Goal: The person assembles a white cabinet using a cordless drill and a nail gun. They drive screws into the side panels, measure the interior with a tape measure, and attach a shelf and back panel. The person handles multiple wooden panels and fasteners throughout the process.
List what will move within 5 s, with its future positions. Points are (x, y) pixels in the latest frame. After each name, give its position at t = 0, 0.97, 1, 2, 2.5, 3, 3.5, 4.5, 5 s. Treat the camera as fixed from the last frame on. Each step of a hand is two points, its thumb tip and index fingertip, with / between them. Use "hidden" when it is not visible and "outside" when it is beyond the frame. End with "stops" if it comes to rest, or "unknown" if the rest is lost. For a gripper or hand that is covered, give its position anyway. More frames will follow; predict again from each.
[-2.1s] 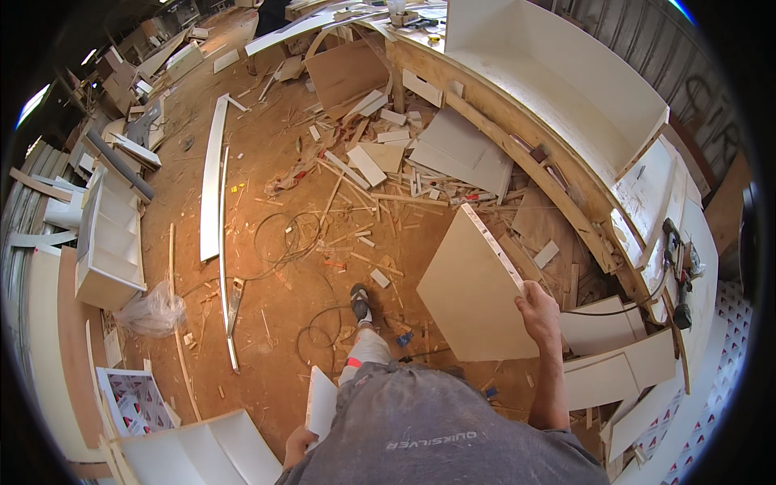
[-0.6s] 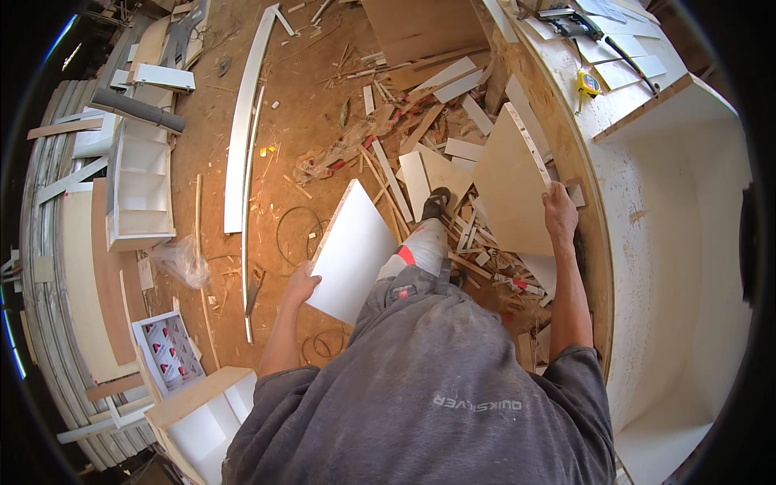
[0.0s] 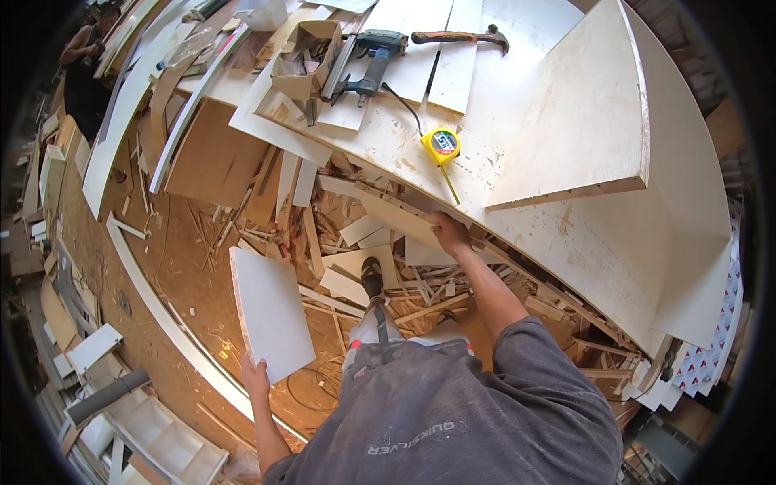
tan plywood panel: (394, 216) (416, 205) (414, 205) (442, 239) stops
white-faced plywood panel: (272, 313) (320, 283) (318, 283) (359, 287) (419, 340) (505, 353) (649, 341) (548, 356) (634, 328)
left hand: (262, 361)/(250, 350) (279, 320)/(272, 300) (278, 318)/(271, 299) (320, 318)/(313, 298) (383, 374)/(379, 350) (478, 436)/(488, 406) (646, 404)/(678, 369) (505, 377)/(533, 373) (513, 373)/(532, 358)
right hand: (433, 228)/(434, 214) (442, 196)/(447, 189) (444, 197)/(448, 190) (461, 312)/(465, 298) (513, 339)/(515, 325) (572, 331)/(582, 303) (679, 374)/(691, 359) (577, 391)/(567, 375) (659, 374)/(670, 356)

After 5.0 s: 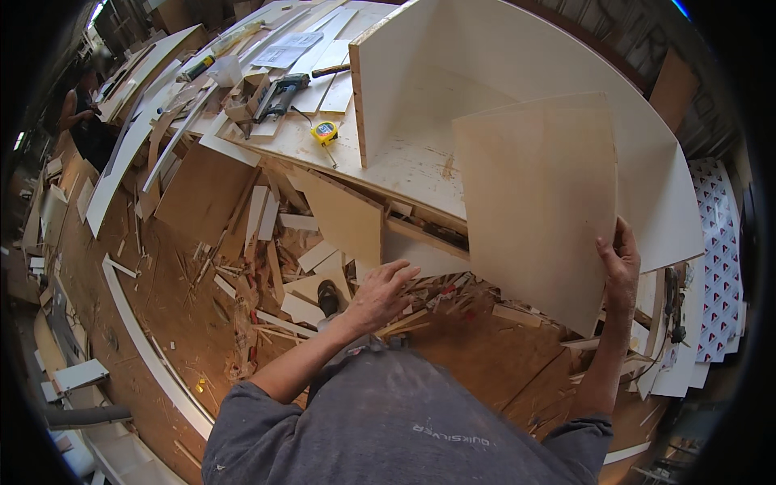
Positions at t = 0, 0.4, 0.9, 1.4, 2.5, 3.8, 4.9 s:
white-faced plywood panel: (537, 209) (488, 145) (444, 130) (442, 142) (451, 141) stops
yellow tape measure: (325, 133) (325, 133) (325, 133) (331, 133) (297, 151) (363, 163) (556, 143)
left hand: (406, 293)/(414, 264) (317, 107)/(313, 90) (359, 72)/(361, 41) (331, 137)/(333, 120) (292, 118)/(313, 138) (312, 94)/(322, 98) (346, 68)/(346, 67)
right hand: (602, 238)/(607, 215) (563, 141)/(556, 106) (485, 102)/(481, 80) (488, 119)/(494, 72) (269, 164)/(297, 104) (345, 182)/(378, 143) (539, 158)/(550, 124)

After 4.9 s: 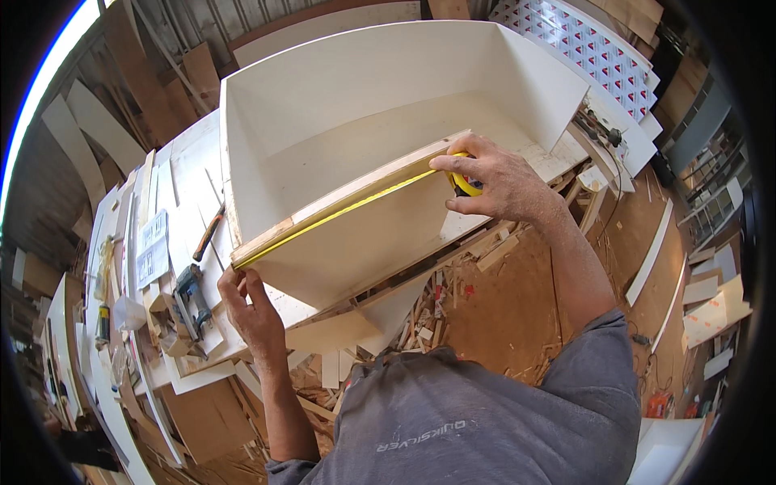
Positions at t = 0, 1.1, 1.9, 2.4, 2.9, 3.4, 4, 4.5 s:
white-faced plywood panel: (358, 236) (358, 236) (358, 236) (358, 236) (358, 236) (358, 236) (368, 232) (381, 231)
yellow tape measure: (464, 177) (509, 137) (501, 139) (526, 156) (373, 348) (272, 288) (218, 285) (218, 285)
left hand: (248, 270)/(244, 265) (233, 269)/(237, 267) (229, 267)/(235, 273) (247, 266)/(241, 263) (263, 267)/(242, 245) (276, 273)/(249, 239) (272, 270)/(244, 240) (278, 263)/(251, 235)
right hand: (460, 200)/(445, 162) (516, 155)/(474, 131) (514, 150)/(471, 128) (527, 173)/(486, 138) (395, 356)/(375, 324) (260, 298)/(268, 280) (316, 306)/(315, 280) (336, 230)/(334, 199)

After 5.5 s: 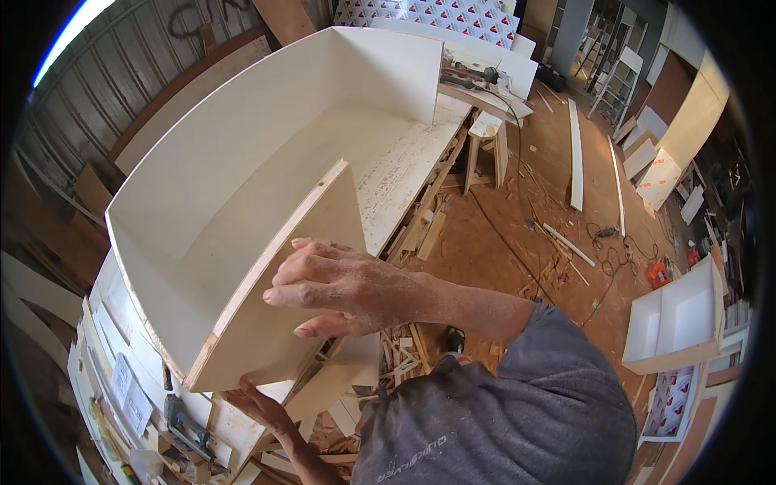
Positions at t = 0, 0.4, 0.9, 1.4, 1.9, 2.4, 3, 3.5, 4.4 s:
large gray pneumatic nail gun: (458, 80) (458, 80) (458, 80) (458, 80) (444, 83) (449, 61) (506, 135) (459, 264) (413, 344)
left hand: (238, 382)/(212, 378) (227, 384)/(207, 404) (231, 399)/(222, 415) (323, 367)/(316, 370) (474, 275)/(469, 291) (472, 271)/(468, 284) (549, 319)/(521, 315) (523, 439)/(498, 428) (213, 377)/(168, 357)
right hand: (307, 330)/(273, 295) (489, 206)/(482, 194) (492, 182)/(485, 175) (478, 96)/(475, 92) (454, 88)/(449, 79) (466, 72)/(464, 66) (502, 127)/(506, 134) (463, 272)/(460, 265) (410, 356)/(414, 348)

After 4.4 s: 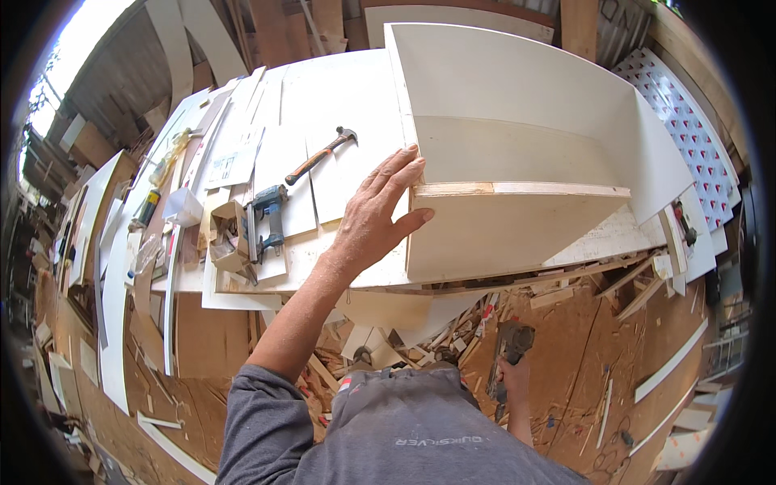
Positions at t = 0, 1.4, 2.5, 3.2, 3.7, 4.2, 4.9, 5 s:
white-faced plywood panel: (503, 228) (516, 226) (518, 220) (515, 219) (498, 229) (517, 240) (497, 242) (493, 232)
large gray pneumatic nail gun: (512, 352) (444, 304) (444, 308) (435, 306) (427, 321) stops
left hand: (428, 214)/(423, 159) (482, 200)/(497, 191) (481, 202)/(495, 193) (483, 201)/(498, 190) (454, 125)/(469, 114) (408, 285)/(408, 266) (406, 277)/(404, 254) (406, 257)/(396, 219)
right hand: (500, 357)/(506, 355) (411, 319)/(413, 329) (405, 319)/(404, 331) (393, 315)/(399, 321) (396, 327)/(398, 333) (409, 329)/(411, 332) stops

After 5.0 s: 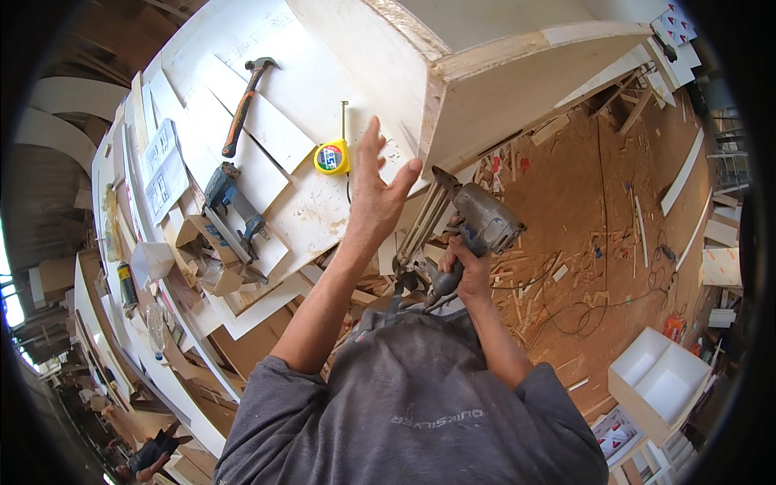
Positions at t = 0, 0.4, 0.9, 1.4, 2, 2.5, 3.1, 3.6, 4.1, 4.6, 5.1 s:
white-faced plywood panel: (515, 91) (516, 91) (510, 100) (504, 110) (513, 110) (519, 106) (525, 107) (541, 103) (555, 94) (558, 99) (575, 101)
large gray pneumatic nail gun: (473, 221) (468, 224) (460, 228) (450, 231) (454, 230) (463, 231) (460, 233) (464, 232) (472, 234) (469, 234) (487, 225)
left hand: (421, 164)/(381, 123) (448, 99)/(427, 12) (448, 99)/(433, 15) (469, 102)/(437, 19) (449, 102)/(425, 21) (446, 103)/(426, 19) (450, 102)/(422, 18) (443, 104)/(419, 20) (440, 101)/(421, 18) (442, 102)/(423, 19) (442, 15)/(427, 20)
right hand: (454, 239)/(457, 237) (447, 239)/(447, 221) (447, 237)/(440, 223) (437, 238)/(429, 227) (440, 238)/(429, 227) (442, 247)/(437, 226) (430, 247)/(433, 228) (435, 249)/(438, 233) (436, 249)/(441, 258) (434, 247)/(440, 226) (450, 249)/(451, 260)

